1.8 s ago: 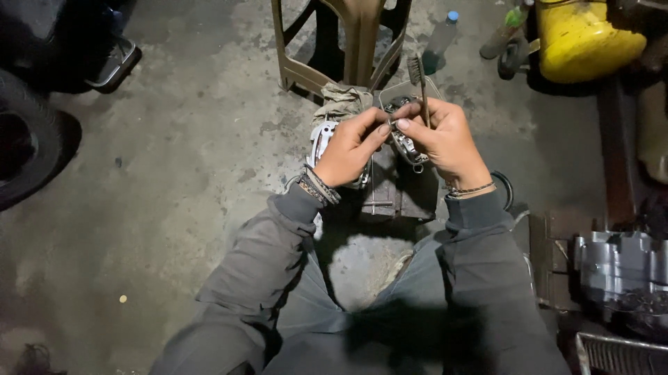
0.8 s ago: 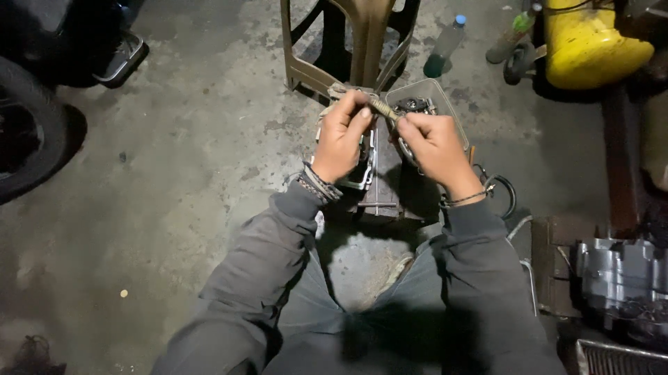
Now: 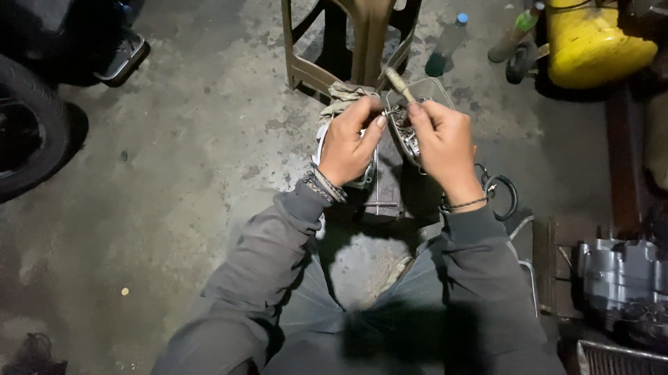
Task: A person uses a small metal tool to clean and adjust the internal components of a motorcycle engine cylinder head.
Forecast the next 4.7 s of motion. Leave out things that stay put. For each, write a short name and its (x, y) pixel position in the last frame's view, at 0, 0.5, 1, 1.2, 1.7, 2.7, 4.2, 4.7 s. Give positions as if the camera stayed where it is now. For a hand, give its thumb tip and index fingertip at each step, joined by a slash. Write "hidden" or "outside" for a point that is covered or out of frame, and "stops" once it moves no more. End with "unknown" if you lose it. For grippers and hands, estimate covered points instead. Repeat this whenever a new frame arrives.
small wire brush: (407, 95) (406, 98) (403, 106) (401, 107) (387, 112) (393, 120) (415, 107) (384, 113)
small metal engine part: (384, 112) (376, 109) (372, 107) (368, 103) (360, 100) (371, 113) (388, 121) (351, 98)
left hand: (384, 116)/(388, 111) (377, 113)/(378, 106) (371, 110)/(374, 103) (363, 106)/(371, 105) (355, 102)/(363, 107) (364, 110)/(374, 116) (386, 130)/(387, 124) (351, 103)/(354, 101)
right hand: (415, 106)/(419, 134) (414, 105)/(420, 142) (409, 113)/(417, 141) (405, 112)/(414, 143) (398, 121)/(400, 128) (397, 121)/(402, 126) (398, 119)/(399, 117) (393, 117)/(398, 141)

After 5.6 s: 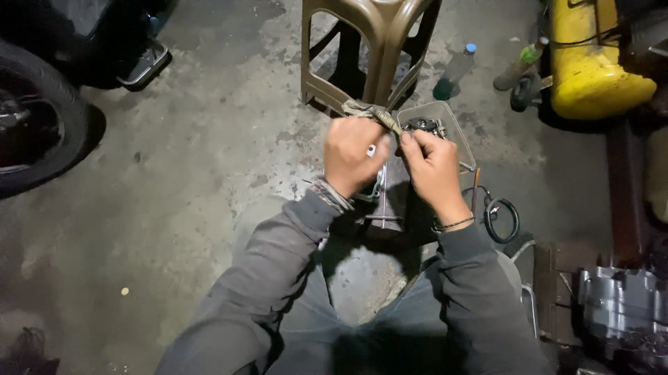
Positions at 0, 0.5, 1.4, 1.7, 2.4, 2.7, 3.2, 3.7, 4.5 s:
left hand: (389, 137)/(378, 143) (362, 118)/(359, 120) (395, 136)/(385, 139) (351, 112)/(352, 110) (363, 116)/(359, 118) (393, 131)/(383, 137) (398, 137)/(388, 143) (380, 130)/(375, 130) (401, 139)/(386, 146)

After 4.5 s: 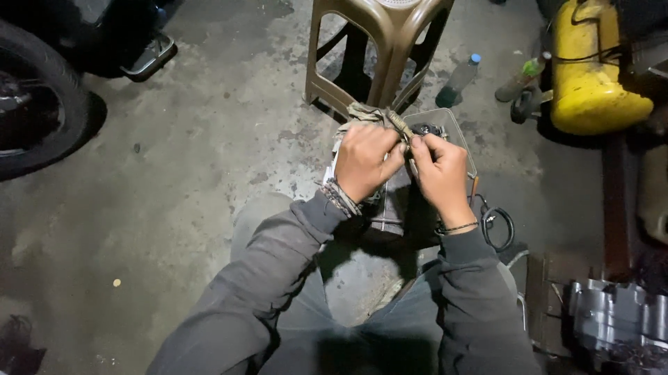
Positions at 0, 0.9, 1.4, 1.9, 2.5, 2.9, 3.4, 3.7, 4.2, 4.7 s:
small wire brush: (406, 131) (395, 133) (398, 133) (403, 133) (401, 132) (398, 134) (398, 133) (397, 132) (409, 126) (414, 144)
small metal engine part: hidden (361, 106) (375, 117) (380, 122) (367, 112) (358, 105) (373, 115) (378, 125) (374, 122) (396, 145)
left hand: (406, 144)/(391, 150) (359, 111)/(366, 114) (374, 123)/(378, 125) (380, 126)/(382, 127) (393, 138)/(381, 142) (356, 111)/(358, 115) (372, 120)/(374, 124) (379, 128)/(378, 134) (369, 121)/(375, 133) (391, 148)/(393, 159)
right hand: (419, 139)/(422, 165) (407, 140)/(410, 161) (409, 141)/(412, 163) (413, 140)/(416, 164) (413, 139)/(416, 164) (408, 141)/(414, 162) (408, 139)/(414, 162) (406, 138)/(412, 161) (422, 135)/(421, 157) (404, 147)/(405, 147)

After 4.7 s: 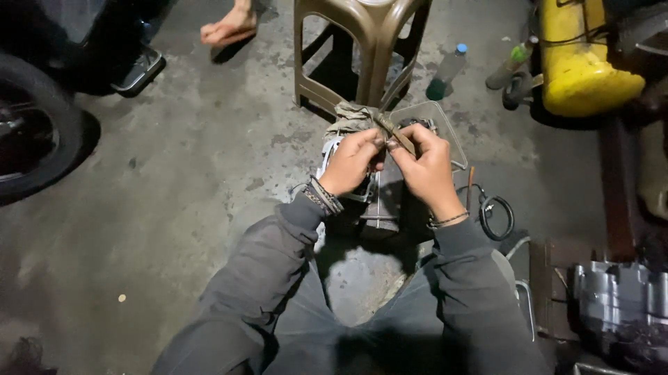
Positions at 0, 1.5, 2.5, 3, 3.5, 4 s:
small wire brush: (402, 140) (395, 128) (411, 127) (410, 135) (414, 131) (415, 131)
small metal engine part: (385, 142) (369, 117) (393, 138) (399, 142) stops
left hand: (381, 145)/(383, 155) (370, 119)/(375, 125) (386, 136)/(391, 143) (396, 141)/(402, 140) (402, 146)/(402, 132) (396, 142)/(388, 143)
right hand: (393, 143)/(393, 143) (405, 135)/(410, 154) (403, 142)/(405, 140) (405, 144)/(405, 139) (405, 143)/(406, 140) (407, 141)/(410, 145)

